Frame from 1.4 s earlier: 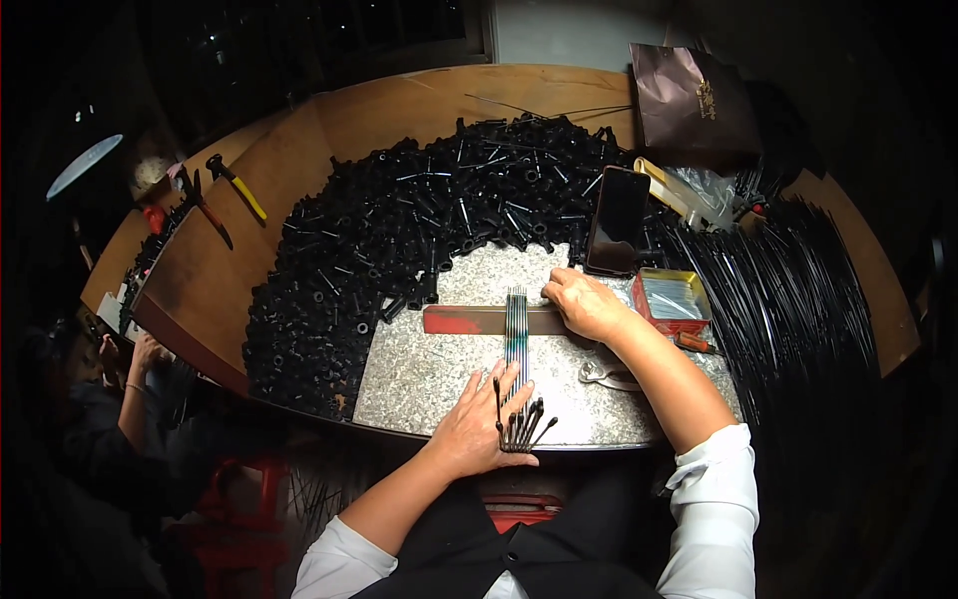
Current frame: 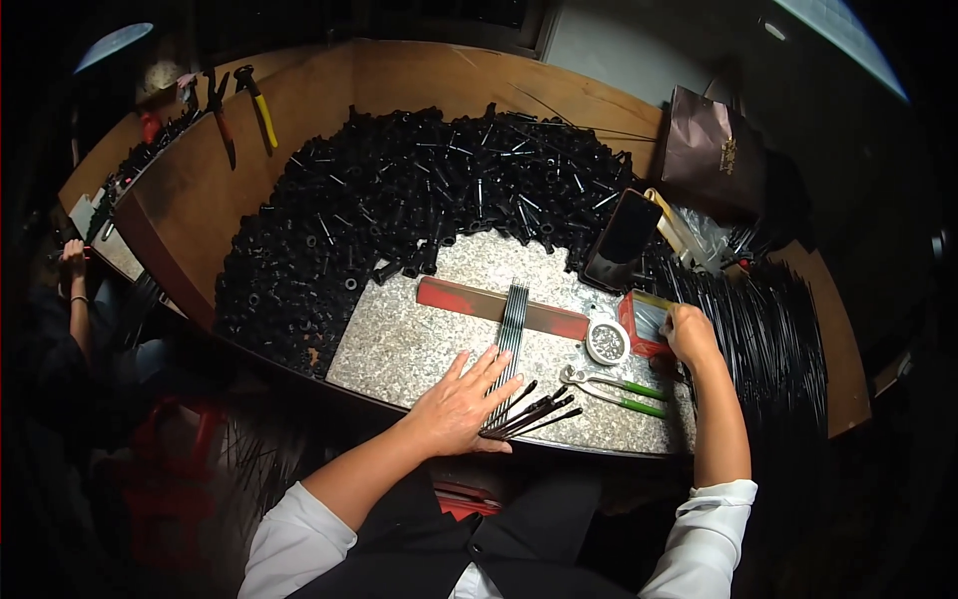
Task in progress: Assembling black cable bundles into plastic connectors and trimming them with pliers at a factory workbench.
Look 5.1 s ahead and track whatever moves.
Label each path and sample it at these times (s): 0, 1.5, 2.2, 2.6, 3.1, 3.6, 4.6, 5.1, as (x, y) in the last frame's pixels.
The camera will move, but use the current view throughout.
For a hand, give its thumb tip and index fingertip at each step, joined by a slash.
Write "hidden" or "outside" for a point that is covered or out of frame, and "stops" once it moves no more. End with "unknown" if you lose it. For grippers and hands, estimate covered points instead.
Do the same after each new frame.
left hand: (508, 447)/(520, 376) (503, 449)/(512, 375) (502, 450)/(511, 375) (503, 449)/(512, 375) (503, 449)/(514, 376) (503, 448)/(515, 375) (505, 450)/(510, 376) (498, 457)/(523, 356)
right hand: (667, 328)/(673, 321) (556, 301)/(548, 287) (552, 300)/(542, 288) (552, 297)/(538, 286) (550, 293)/(533, 282) (546, 295)/(529, 280) (668, 319)/(664, 319) (678, 319)/(681, 314)

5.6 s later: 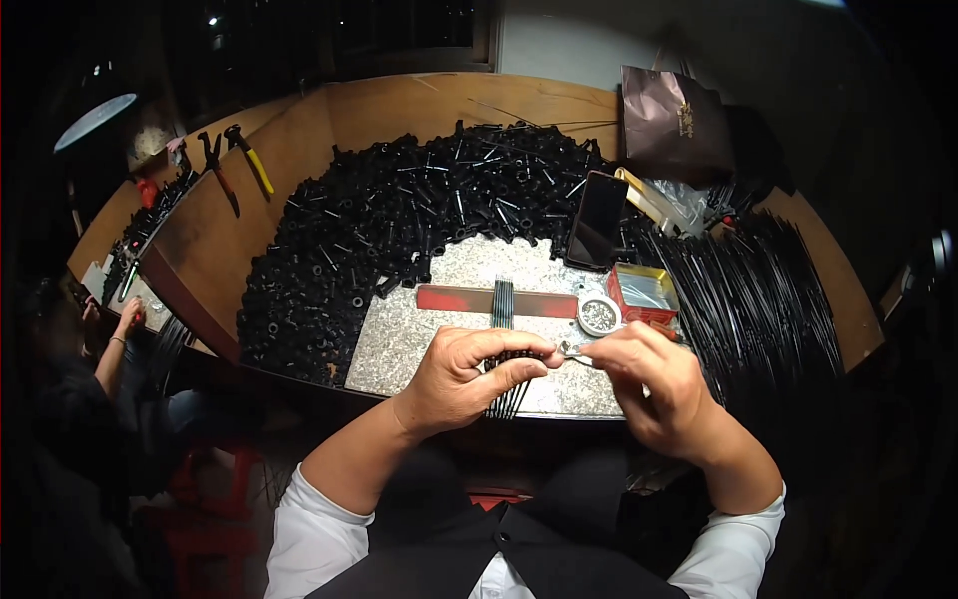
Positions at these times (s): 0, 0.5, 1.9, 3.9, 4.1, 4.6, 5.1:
bundle of thin black rods: (503, 356) (506, 361) (501, 359) (618, 340) (604, 356) (518, 421) (523, 435)
left hand: (540, 368)/(553, 348) (536, 368)/(544, 354) (539, 433)/(543, 388) (504, 449)/(518, 447) (478, 413)/(488, 402) (541, 369)/(554, 330) (488, 428)/(454, 337)
right hand: (626, 367)/(593, 344) (614, 375)/(583, 352) (536, 399)/(524, 374) (604, 321)/(582, 345) (537, 394)/(545, 402) (497, 453)/(487, 440) (511, 404)/(508, 412)

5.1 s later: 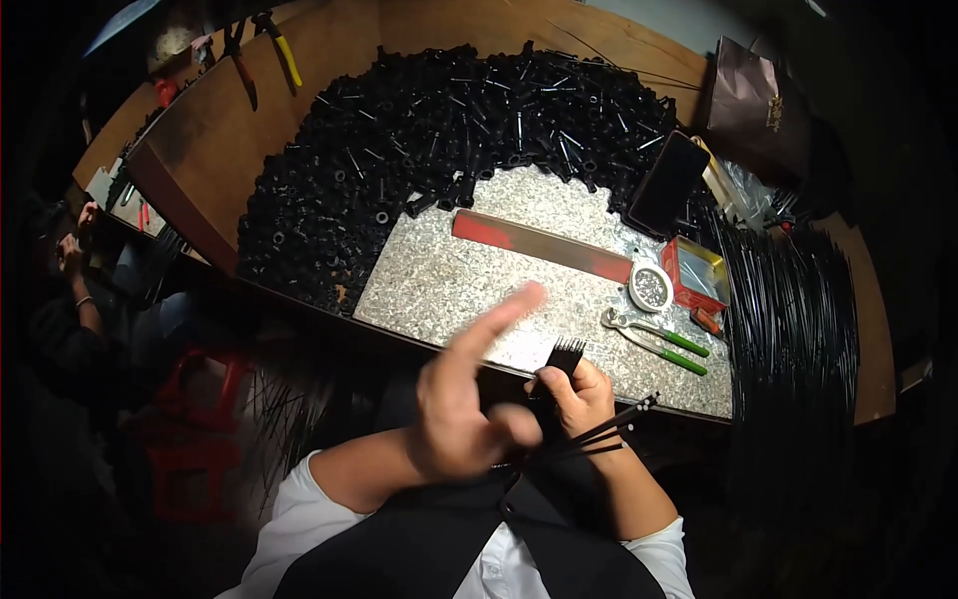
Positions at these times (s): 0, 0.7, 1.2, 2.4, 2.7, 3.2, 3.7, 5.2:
bundle of thin black rods: (548, 407) (535, 407) (537, 400) (524, 411) (523, 416) (524, 411) (524, 409) (511, 412)
small black plastic connector: hidden hidden hidden (503, 321) (518, 328) (525, 327) (527, 334) (513, 338)
thin silver wire: hidden (546, 346) hidden hidden (525, 348) (524, 348) (521, 350) hidden
left hand: (539, 422)/(511, 292) (530, 344)/(536, 328) (496, 302)/(498, 273) (496, 323)/(507, 298) (507, 327)/(521, 303) (513, 325)/(532, 308) (507, 352)/(523, 339) (501, 355)/(524, 347)
right hand: (541, 370)/(535, 377) (535, 372)/(528, 373) (537, 370)/(526, 382) (532, 370)/(517, 381) (528, 375)/(515, 382) (525, 377)/(511, 376) (522, 379)/(511, 380) (504, 387)/(525, 399)

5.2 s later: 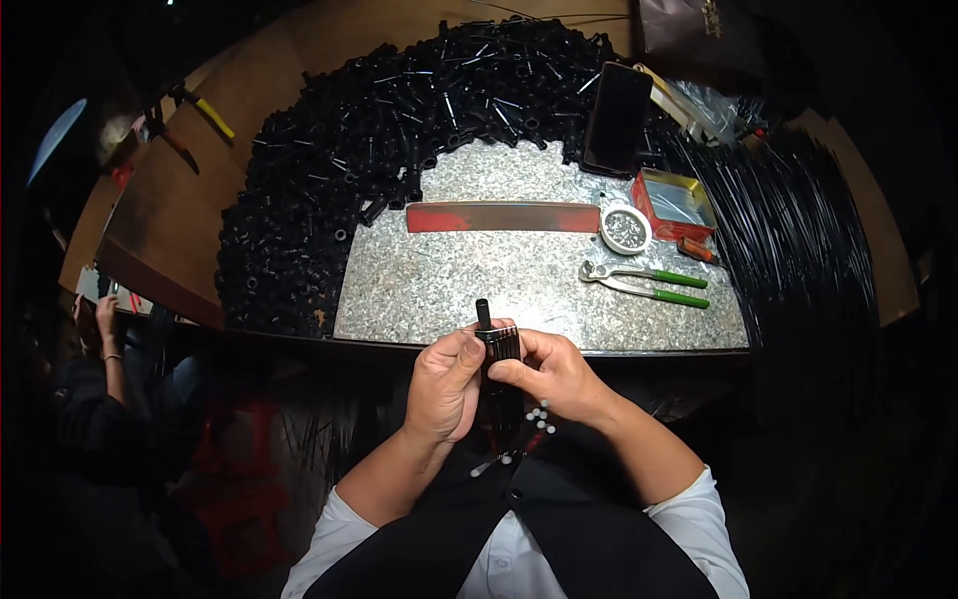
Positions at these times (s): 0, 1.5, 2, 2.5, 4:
small black plastic connector: (484, 317) (503, 313) (509, 305) (511, 303) hidden
long black plastic connector: hidden hidden hidden (504, 207) (506, 286)
left hand: (473, 338)/(500, 324) (485, 333)/(517, 307) (491, 325)/(527, 304) (494, 323)/(526, 296) (505, 338)/(545, 342)
right hand: (490, 369)/(518, 376) (594, 217)/(594, 205) (561, 158)/(567, 155) (512, 173)/(502, 179) (496, 313)/(504, 258)

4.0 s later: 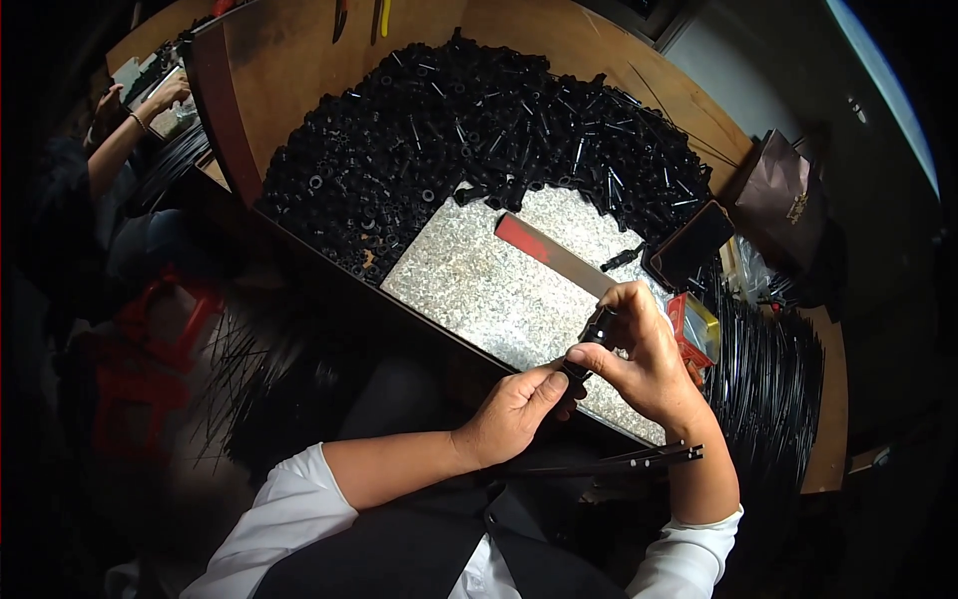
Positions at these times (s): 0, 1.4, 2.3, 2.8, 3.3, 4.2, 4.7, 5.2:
bundle of thin black rods: (539, 427) (531, 413) (515, 405) (512, 405) (512, 402) (513, 396) (523, 398) (526, 395)
long black plastic connector: (594, 335) (576, 329) (548, 312) (543, 309) (540, 307) (536, 303) (542, 314) (542, 312)
left hand: (565, 375)/(584, 391) (546, 359)/(569, 355) (524, 337)/(549, 339) (523, 341)/(544, 334) (517, 341)/(539, 331) (522, 342)/(542, 327) (531, 349)/(558, 351) (533, 356)/(553, 344)
right hand: (574, 352)/(604, 314) (557, 369)/(565, 338) (535, 373)/(555, 361) (527, 373)/(519, 382) (531, 369)/(518, 379) (530, 365)/(523, 381) (537, 371)/(527, 388) (538, 372)/(528, 390)

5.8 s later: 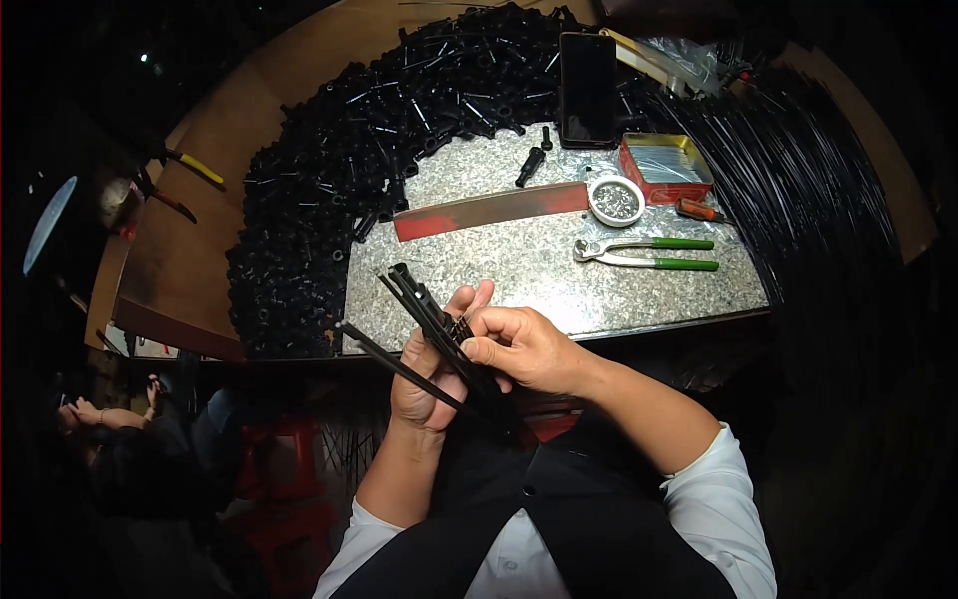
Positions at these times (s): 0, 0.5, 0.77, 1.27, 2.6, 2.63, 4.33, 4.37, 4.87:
bundle of thin black rods: (470, 374) (453, 373) (451, 376) (450, 377) (397, 364) (391, 363) (352, 366) (349, 368) (330, 369)
long black plastic connector: (419, 297) (399, 294) (400, 302) (401, 303) (374, 293) (369, 297) (326, 327) (322, 329) hidden
left hand: (439, 332)/(457, 308) (421, 335)/(444, 303) (414, 349)/(433, 321) (417, 346)/(446, 311) (363, 353)/(380, 319) (373, 354)/(382, 322) (365, 356)/(320, 330) (362, 358)/(317, 332) (351, 363)/(329, 347)
right hand: (462, 345)/(482, 361) (448, 343)/(472, 360) (447, 347)/(472, 367) (445, 348)/(473, 363) (413, 350)/(443, 354) (411, 351)/(441, 353) (369, 361)/(392, 368) (365, 360)/(390, 368) (367, 381)/(376, 375)

